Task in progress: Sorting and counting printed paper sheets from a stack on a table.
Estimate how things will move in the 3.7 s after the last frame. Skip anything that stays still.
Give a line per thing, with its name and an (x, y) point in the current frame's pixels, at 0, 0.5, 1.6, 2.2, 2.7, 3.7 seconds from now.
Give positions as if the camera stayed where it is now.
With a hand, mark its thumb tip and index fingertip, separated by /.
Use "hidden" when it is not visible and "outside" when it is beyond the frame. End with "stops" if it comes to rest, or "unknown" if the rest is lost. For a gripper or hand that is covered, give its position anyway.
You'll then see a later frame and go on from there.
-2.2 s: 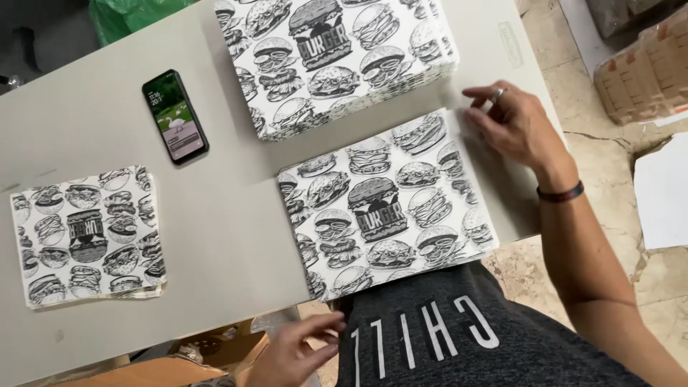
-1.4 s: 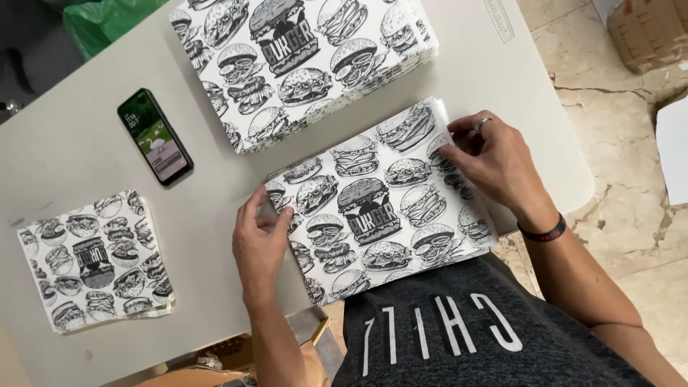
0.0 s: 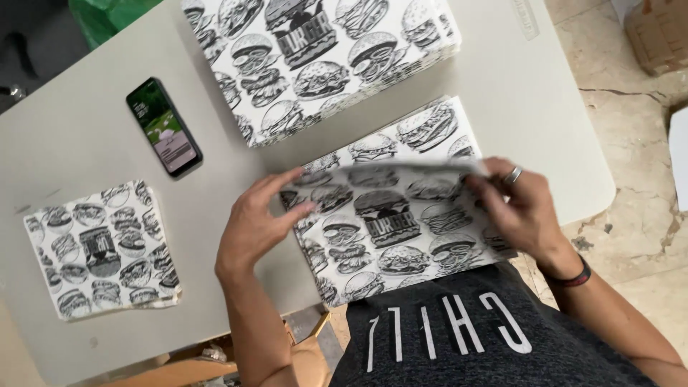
burger-print paper sheet: (387, 193) (387, 205) (384, 204) (391, 205) (391, 205) (390, 211)
left hand: (313, 212)/(303, 170) (284, 195)/(278, 166) (307, 220)/(295, 200) (361, 155)/(351, 129) (370, 163)/(361, 134) (465, 256)/(484, 230)
right hand: (474, 185)/(466, 172) (457, 152)/(470, 130) (471, 167)/(475, 148) (506, 233)/(518, 205) (504, 261)/(518, 233) (494, 250)/(494, 256)

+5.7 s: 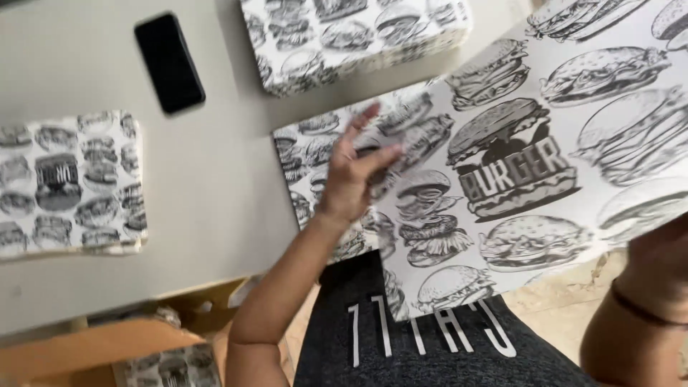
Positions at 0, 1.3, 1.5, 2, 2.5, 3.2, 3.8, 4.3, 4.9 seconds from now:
left hand: (396, 154)/(379, 107) (302, 145)/(285, 114) (302, 140)/(288, 120) (295, 138)/(287, 123) (297, 200)/(281, 180) (310, 196)/(295, 166) (393, 139)/(385, 103) (421, 117)/(419, 85) (427, 109)/(440, 83)

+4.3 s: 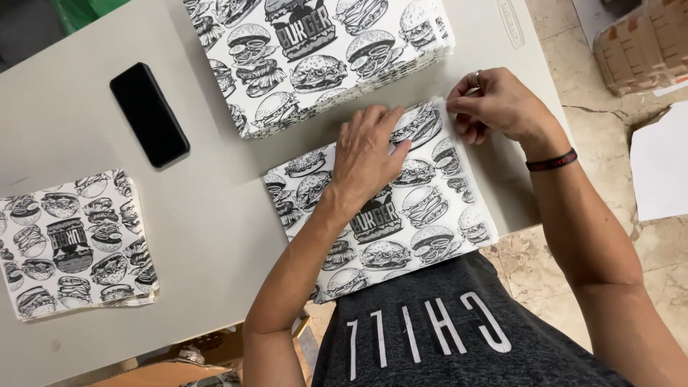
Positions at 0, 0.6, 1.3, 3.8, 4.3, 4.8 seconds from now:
left hand: (409, 143)/(403, 108) (413, 137)/(424, 110) (408, 145)/(420, 139) (411, 140)/(427, 98) (284, 219)/(268, 193) (219, 256)/(275, 193)
right hand: (446, 104)/(452, 111) (449, 112)/(453, 114) (449, 107)/(444, 90) unknown

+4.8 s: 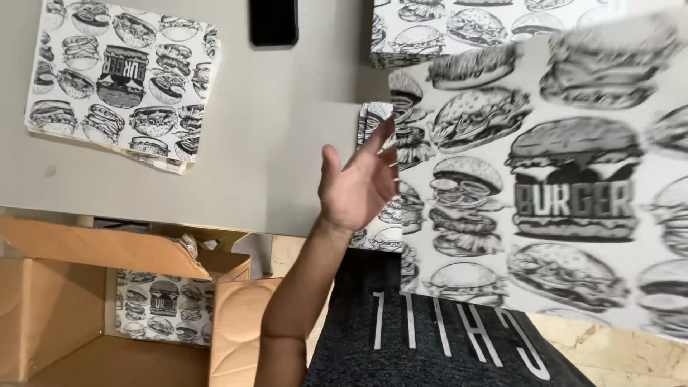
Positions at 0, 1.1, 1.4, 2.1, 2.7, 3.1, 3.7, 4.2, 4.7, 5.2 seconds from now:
burger-print paper sheet: (570, 181) (456, 182) (454, 180) (455, 182) (457, 185) (456, 186) (457, 186) (459, 180) (456, 183) (456, 185)
left hand: (319, 149)/(396, 119) (391, 117)/(392, 106) (391, 113)/(392, 101) (389, 110)/(390, 100) (406, 126)/(410, 92) (400, 121)/(394, 108) (382, 178)/(364, 148) (397, 181)/(377, 151) (368, 240)/(356, 188) (370, 265)/(364, 211)
right hand: (677, 120)/(657, 129) (562, 117)/(564, 120) (556, 121)/(560, 120) (558, 120)/(560, 120) (525, 124)/(520, 110) (522, 121)/(521, 112) (563, 189)/(565, 180) (564, 180)/(563, 170) (582, 235)/(574, 224) (559, 252)/(552, 239)

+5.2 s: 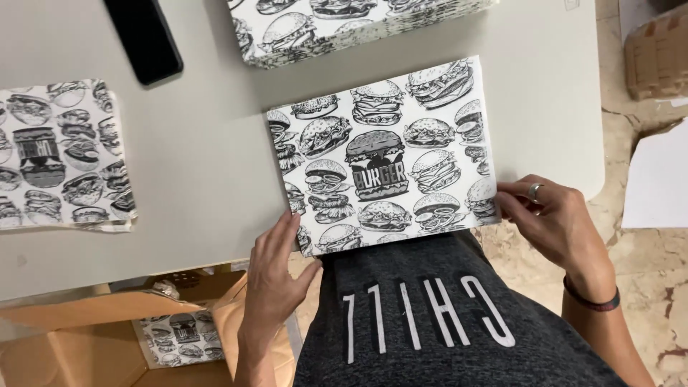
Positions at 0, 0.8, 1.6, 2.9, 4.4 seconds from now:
left hand: (321, 263)/(296, 214) (301, 115)/(288, 76) (300, 112)/(299, 98) (429, 85)/(425, 62) (429, 105)/(426, 103)
right hand: (495, 202)/(489, 190) (480, 106)/(486, 70) (469, 120)/(473, 96) (464, 90)/(461, 50) (464, 87)/(465, 84)

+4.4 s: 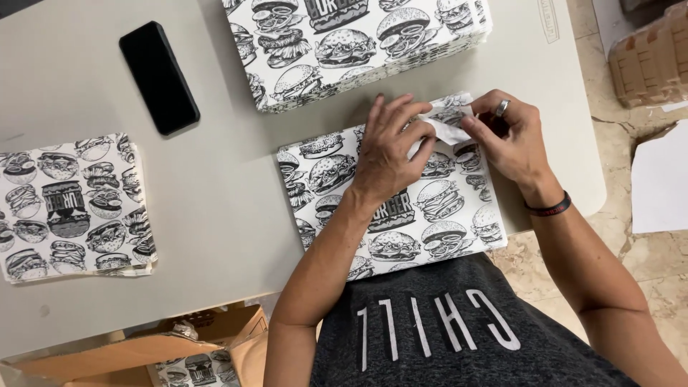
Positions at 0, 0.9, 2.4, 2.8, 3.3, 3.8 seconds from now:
left hand: (433, 138)/(430, 137) (432, 140)/(433, 134) (409, 144)/(432, 101) (398, 124)/(403, 160) (422, 135)/(410, 144) (418, 125)/(406, 153)
right hand: (465, 121)/(465, 117) (470, 143)/(458, 125) (454, 166)/(445, 163) (477, 125)/(458, 102) (522, 118)/(482, 87) (494, 114)/(470, 87)

